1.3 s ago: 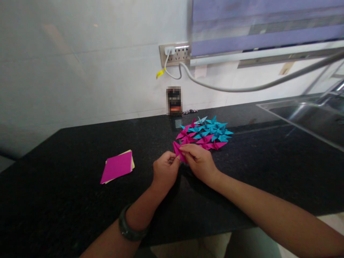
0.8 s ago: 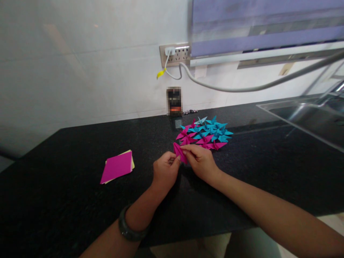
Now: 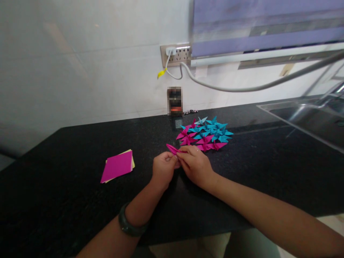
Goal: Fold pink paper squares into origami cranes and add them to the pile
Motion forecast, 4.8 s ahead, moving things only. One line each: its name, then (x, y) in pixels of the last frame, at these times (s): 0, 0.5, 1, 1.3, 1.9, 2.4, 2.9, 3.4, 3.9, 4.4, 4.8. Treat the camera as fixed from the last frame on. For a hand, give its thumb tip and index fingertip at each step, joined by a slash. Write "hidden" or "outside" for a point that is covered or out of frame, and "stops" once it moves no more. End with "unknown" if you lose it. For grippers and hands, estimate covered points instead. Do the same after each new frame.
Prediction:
partly folded pink paper crane: (174, 150) (171, 150) (176, 151) (177, 152) (181, 149) (181, 151) stops
left hand: (180, 156)/(177, 160) (178, 151)/(177, 156) (177, 153)/(180, 157) (177, 154)/(180, 156) (183, 155)/(183, 151) (181, 155)/(180, 155) (183, 157)/(183, 154) (182, 156)/(183, 155) (181, 156)/(182, 155) stops
right hand: (181, 157)/(177, 157) (182, 159)/(173, 157) (183, 156)/(180, 157) (183, 154)/(181, 158) (187, 150)/(182, 152) (184, 153)/(181, 154) (185, 154)/(183, 154) (185, 153)/(183, 154) (183, 155)/(183, 155) (181, 156)/(180, 158) (182, 153)/(181, 156)

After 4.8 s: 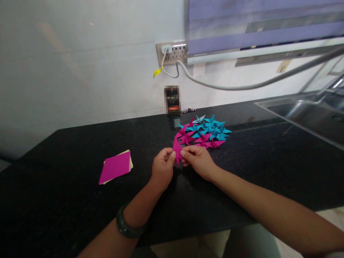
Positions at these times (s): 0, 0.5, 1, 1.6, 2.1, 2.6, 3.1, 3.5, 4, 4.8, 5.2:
partly folded pink paper crane: (177, 150) (176, 150) (176, 151) (176, 151) (177, 152) (176, 153) (176, 154) (173, 153) (170, 152) stops
left hand: (177, 153)/(178, 153) (177, 152)/(176, 151) (177, 152)/(176, 149) (176, 152)/(176, 149) (179, 152)/(179, 149) (181, 153)/(179, 156) (181, 154)/(180, 156) (178, 151)/(177, 153) (175, 150)/(173, 152) (173, 148)/(171, 151) (176, 150)/(176, 153)
right hand: (179, 152)/(179, 155) (180, 155)/(177, 158) (181, 152)/(179, 154) (177, 153)/(179, 152) (181, 152)/(181, 155) (181, 154)/(179, 156) (181, 155)/(180, 158) (182, 158)/(171, 160) (179, 159)/(179, 166) (177, 161)/(177, 163) (176, 160)/(178, 165)

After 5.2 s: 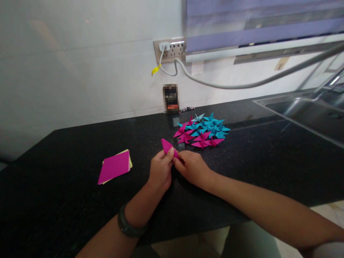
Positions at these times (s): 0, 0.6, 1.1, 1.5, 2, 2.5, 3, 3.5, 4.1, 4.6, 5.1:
right hand: (175, 158)/(177, 164) (174, 159)/(179, 165) (183, 153)/(180, 152) (180, 156)/(182, 155) (184, 153)/(181, 154) (184, 152)/(183, 156) (180, 154)/(181, 153) (182, 155)/(182, 161) (179, 150)/(188, 155) (177, 155)/(179, 160) (180, 154)/(184, 165)

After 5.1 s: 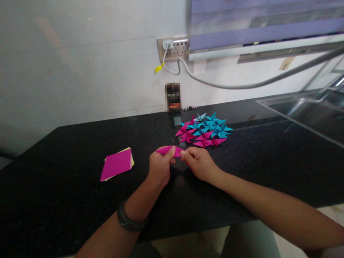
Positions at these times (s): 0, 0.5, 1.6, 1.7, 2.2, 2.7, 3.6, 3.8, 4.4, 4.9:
partly folded pink paper crane: (171, 151) (176, 152) (188, 156) (186, 156) (183, 150) (184, 152) (184, 152) (185, 152) (182, 153) (180, 149)
left hand: (176, 147)/(175, 151) (179, 149)/(177, 149) (188, 156)/(190, 165) (187, 155)/(191, 163) (186, 154)/(187, 156) (186, 156)/(187, 162) (183, 153)/(187, 160) (183, 154)/(187, 161) (183, 152)/(186, 155) (181, 150)/(185, 154)
right hand: (182, 153)/(186, 164) (179, 156)/(186, 165) (184, 146)/(189, 157) (188, 141)/(191, 157) (184, 148)/(188, 146) (182, 154)/(185, 152) (185, 150)/(189, 155) (185, 151)/(186, 154) (187, 156)/(181, 158) (187, 148)/(185, 143)

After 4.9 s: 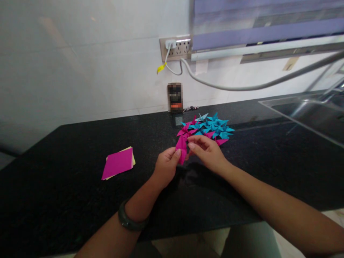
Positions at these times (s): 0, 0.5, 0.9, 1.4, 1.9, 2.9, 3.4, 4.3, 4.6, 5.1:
partly folded pink paper crane: (182, 149) (183, 150) (183, 152) (179, 148) (184, 152) (188, 158) (186, 158) (182, 155) stops
right hand: (188, 147)/(186, 143) (186, 151)/(188, 154) (184, 152)/(189, 157) (185, 151)/(183, 153) (185, 151)/(187, 151) (191, 153)/(183, 154) (189, 152)/(187, 155) stops

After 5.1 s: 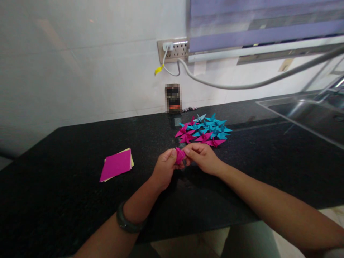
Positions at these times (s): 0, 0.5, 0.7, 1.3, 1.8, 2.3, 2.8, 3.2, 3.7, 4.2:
left hand: (178, 149)/(183, 156) (182, 154)/(180, 151) (187, 158)/(183, 151) (179, 154)/(180, 155) (178, 153)/(180, 154) (182, 156)/(184, 157) (180, 155)/(182, 159) (182, 152)/(179, 150) (179, 156)/(180, 154) (186, 160)/(183, 155)
right hand: (184, 151)/(183, 157) (187, 151)/(189, 155) (186, 152)/(188, 156) (186, 152)/(182, 149) (185, 153)/(184, 150) (184, 153)/(183, 152) (183, 154)/(185, 159) (182, 153)/(184, 156) (186, 158)/(181, 153) (185, 155)/(186, 158)

